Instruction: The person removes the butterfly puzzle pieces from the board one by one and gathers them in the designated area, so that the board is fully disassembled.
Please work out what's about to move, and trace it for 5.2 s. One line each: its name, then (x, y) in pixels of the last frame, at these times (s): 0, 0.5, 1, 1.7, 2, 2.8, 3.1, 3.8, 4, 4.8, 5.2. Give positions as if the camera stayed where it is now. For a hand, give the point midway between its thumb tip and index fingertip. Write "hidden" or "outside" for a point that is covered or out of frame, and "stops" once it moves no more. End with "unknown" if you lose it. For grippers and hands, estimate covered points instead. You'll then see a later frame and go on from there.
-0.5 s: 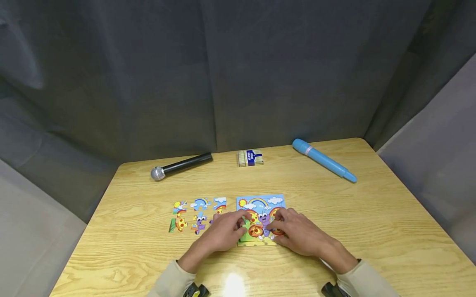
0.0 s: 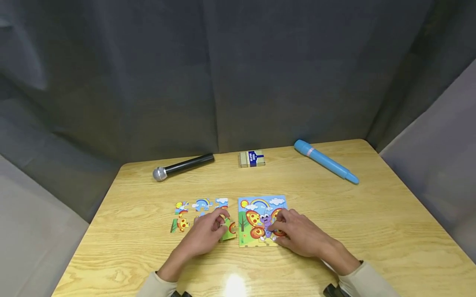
green corner puzzle piece: (229, 230) (208, 234) (191, 243) (175, 246) stops
left hand: (236, 219) (216, 223) (200, 232) (185, 234) (185, 233) (221, 221) (241, 223) (267, 229) (268, 230) (268, 231) (269, 226)
right hand: (277, 233) (278, 233) (278, 234) (278, 233) (278, 233) (278, 233) (278, 233) (278, 228) (283, 225) (287, 226) (288, 226)

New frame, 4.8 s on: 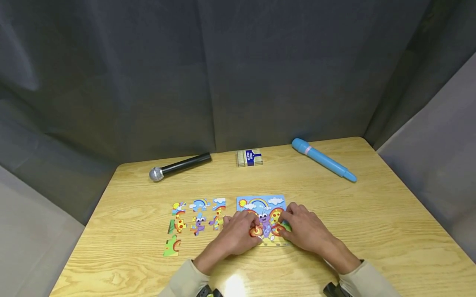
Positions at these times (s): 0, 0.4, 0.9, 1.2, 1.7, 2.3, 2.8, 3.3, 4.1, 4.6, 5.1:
puzzle piece with purple butterfly lower body: (265, 236) (264, 233) (247, 231) (232, 232) (210, 230) (200, 244) (196, 245) (195, 245) stops
left hand: (266, 231) (267, 226) (250, 224) (238, 225) (214, 225) (204, 236) (202, 235) (222, 219) (267, 231) (280, 230) (280, 231)
right hand: (286, 226) (286, 226) (286, 227) (286, 226) (285, 226) (286, 226) (285, 226) (285, 226) (286, 216) (291, 212) (292, 212)

